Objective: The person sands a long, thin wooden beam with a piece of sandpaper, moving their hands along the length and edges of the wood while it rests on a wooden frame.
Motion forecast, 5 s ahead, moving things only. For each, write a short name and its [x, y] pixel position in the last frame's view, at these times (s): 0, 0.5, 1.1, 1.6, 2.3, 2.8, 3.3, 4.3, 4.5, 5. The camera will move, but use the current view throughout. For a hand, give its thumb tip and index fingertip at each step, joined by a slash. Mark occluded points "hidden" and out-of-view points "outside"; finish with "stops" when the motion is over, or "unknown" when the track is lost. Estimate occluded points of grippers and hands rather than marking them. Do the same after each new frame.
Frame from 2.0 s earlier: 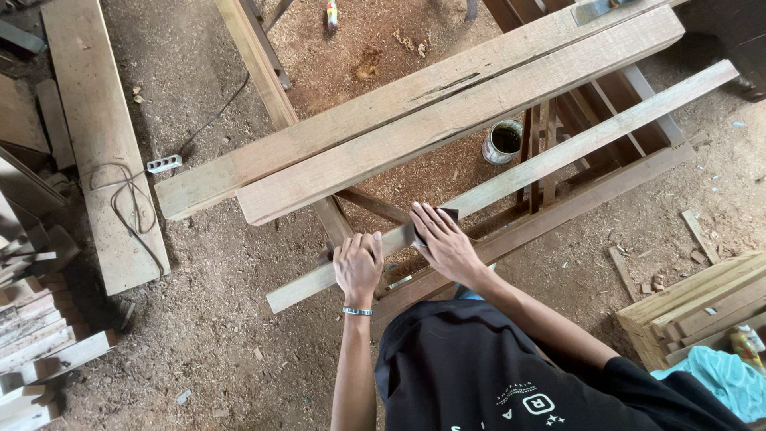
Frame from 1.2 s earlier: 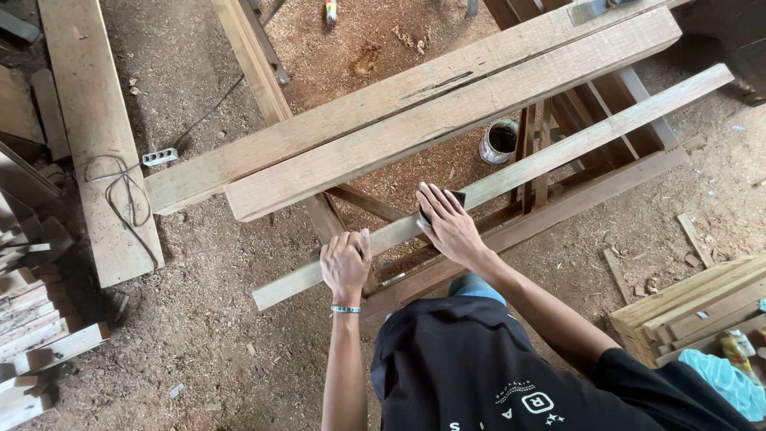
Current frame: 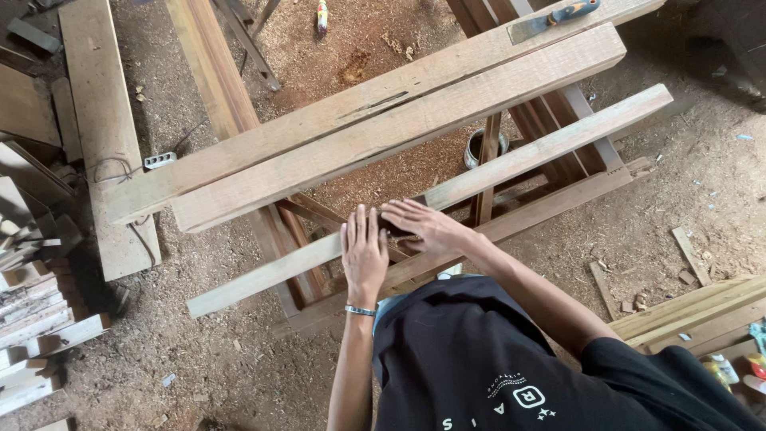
dark brown sandpaper: [402, 214] [419, 200] [422, 207] [431, 205] [425, 200] [359, 225] [368, 221] [374, 222] [351, 234] [372, 224]
left hand: [383, 230]/[372, 207] [415, 226]/[399, 203] [420, 225]/[410, 211] [429, 220]/[419, 187] [461, 202]/[432, 172] [381, 222]/[367, 206] [388, 223]/[377, 203] [394, 224]/[390, 206] [362, 242]/[365, 213] [403, 223]/[383, 204]
right hand: [402, 247]/[384, 211] [414, 209]/[401, 190] [427, 220]/[417, 183] [451, 202]/[417, 177] [453, 148]/[465, 157] [455, 151]/[473, 164] [458, 151]/[475, 163] [434, 133]/[429, 131] [438, 159]/[444, 161] [435, 168]/[452, 176]

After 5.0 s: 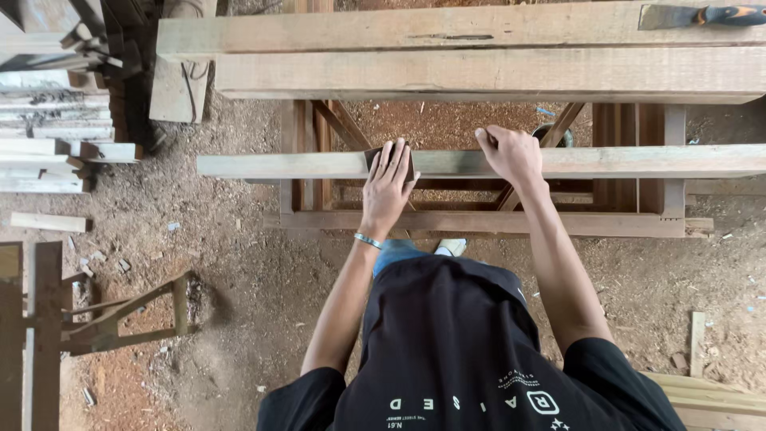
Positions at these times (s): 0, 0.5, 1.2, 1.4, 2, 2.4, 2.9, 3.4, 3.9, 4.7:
dark brown sandpaper: [389, 164] [382, 158] [415, 161] [394, 172] [367, 175] [404, 170] [358, 162] [325, 163] [315, 157] [232, 156]
left hand: [419, 176]/[407, 148] [411, 155]/[399, 136] [442, 173]/[432, 146] [414, 186]/[409, 158] [390, 188]/[382, 161] [431, 183]/[423, 157] [379, 158]/[368, 142] [346, 169]/[338, 148] [338, 171]/[332, 149] [256, 156]/[247, 138]
right hand: [477, 132]/[491, 148] [476, 134]/[490, 147] [483, 135]/[491, 141] [484, 136]/[491, 146] [480, 136]/[491, 150] [479, 137]/[490, 146] [478, 139]/[489, 143] [488, 130]/[498, 133] [492, 120]/[495, 134] [494, 121]/[498, 145]

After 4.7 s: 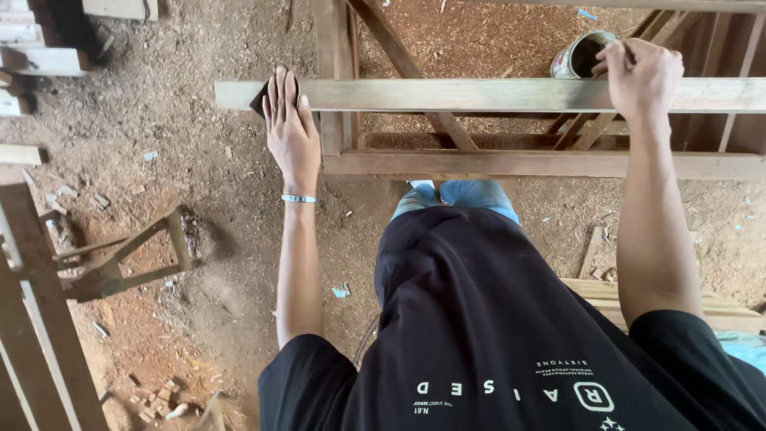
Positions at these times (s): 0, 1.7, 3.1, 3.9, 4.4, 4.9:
dark brown sandpaper: [275, 97] [532, 86] [660, 91] [663, 87] [655, 83] [689, 82]
left hand: [308, 96]/[292, 70] [557, 91]/[549, 61] [674, 116]/[687, 86] [686, 90]/[693, 63] [679, 85]/[678, 64] [702, 98]/[710, 67]
right hand: [618, 41]/[613, 75] outside outside outside outside outside

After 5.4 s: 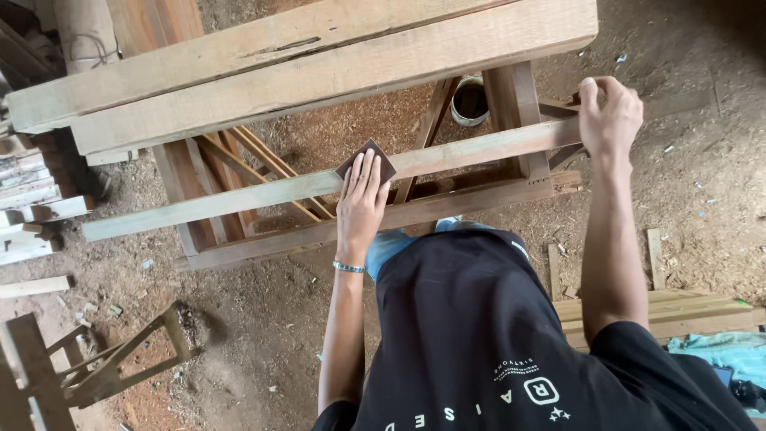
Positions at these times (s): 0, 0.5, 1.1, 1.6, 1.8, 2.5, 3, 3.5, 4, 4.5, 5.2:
dark brown sandpaper: [365, 166] [355, 175] [371, 170] [373, 163] [385, 155] [349, 156] [340, 165] [339, 168] [343, 182] [320, 178] [313, 181]
left hand: [387, 180]/[378, 152] [370, 197]/[369, 178] [314, 192]/[293, 160] [312, 189]/[289, 156] [314, 189]/[291, 157] [314, 190]/[293, 157] [316, 193]/[294, 157] [306, 199]/[284, 161] [267, 209]/[246, 170] [285, 201]/[266, 163] [290, 203]/[273, 171]
right hand: [593, 80]/[590, 82] [347, 154]/[348, 132] [364, 155]/[366, 124] [351, 188]/[361, 146] [365, 160]/[369, 134] [335, 163]/[335, 144] [326, 172]/[327, 164] [332, 173]/[330, 166] [330, 184]/[327, 169] [302, 191]/[301, 168] [292, 198]/[292, 173]

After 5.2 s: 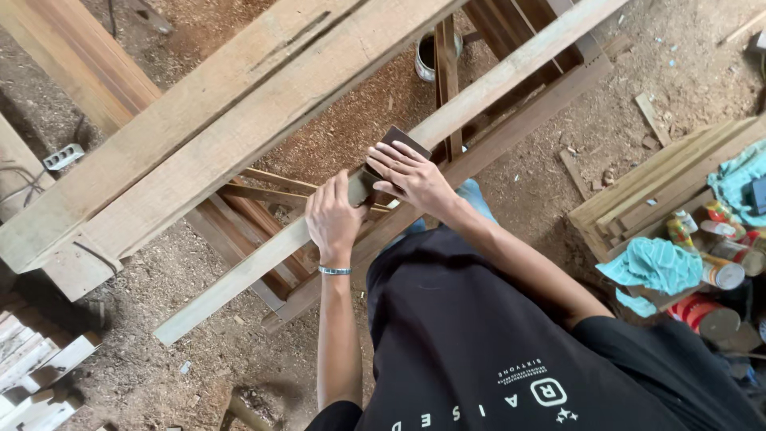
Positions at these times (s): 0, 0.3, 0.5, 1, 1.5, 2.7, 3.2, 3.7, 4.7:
dark brown sandpaper: [397, 156] [421, 133] [399, 146] [413, 133] [399, 144] [426, 131] [419, 124] [428, 127] [433, 117]
left hand: [366, 199]/[342, 170] [373, 196]/[343, 177] [372, 193]/[344, 177] [378, 190]/[349, 173] [374, 194]/[348, 173] [381, 190]/[347, 175] [375, 189]/[345, 168] [379, 189]/[343, 165] [395, 183]/[370, 152]
right hand: [378, 186]/[372, 157] [394, 161]/[390, 133] [377, 175]/[371, 146] [398, 158]/[391, 142] [384, 170]/[377, 148] [406, 160]/[400, 135] [403, 149]/[397, 125] [407, 141]/[403, 116] [412, 127]/[408, 104]

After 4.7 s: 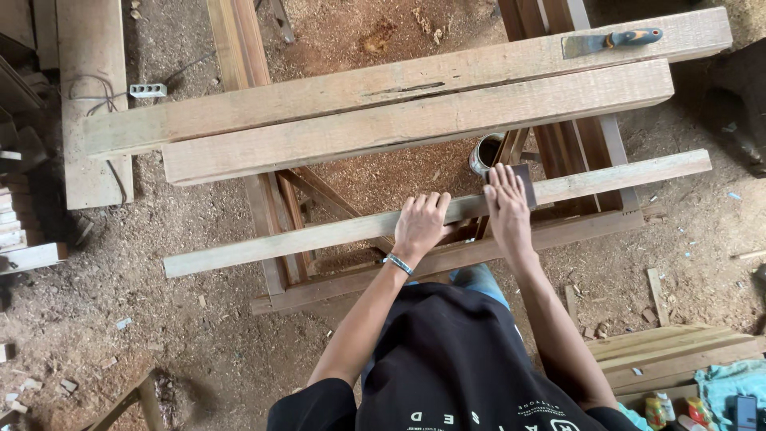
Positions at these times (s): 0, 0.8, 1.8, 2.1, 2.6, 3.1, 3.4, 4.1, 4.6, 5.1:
dark brown sandpaper: [511, 188] [537, 200] [570, 193] [538, 185] [564, 184] [552, 186] [554, 206] [582, 199] [562, 188] [592, 182]
left hand: [454, 230]/[445, 195] [454, 193]/[436, 188] [369, 186]/[357, 200] [364, 188]/[357, 203] [368, 188]/[362, 203] [364, 189]/[361, 208] [364, 191]/[359, 204] [359, 194]/[355, 210] [358, 193]/[354, 206] [356, 188]/[353, 207]
right hand: [490, 189]/[493, 170] [519, 209]/[518, 189] [547, 206]/[542, 186] [521, 198]/[518, 177] [541, 193]/[537, 176] [534, 198]/[529, 181] [537, 222]/[531, 202] [563, 214]/[558, 193] [540, 199]/[539, 178] [569, 188]/[567, 170]

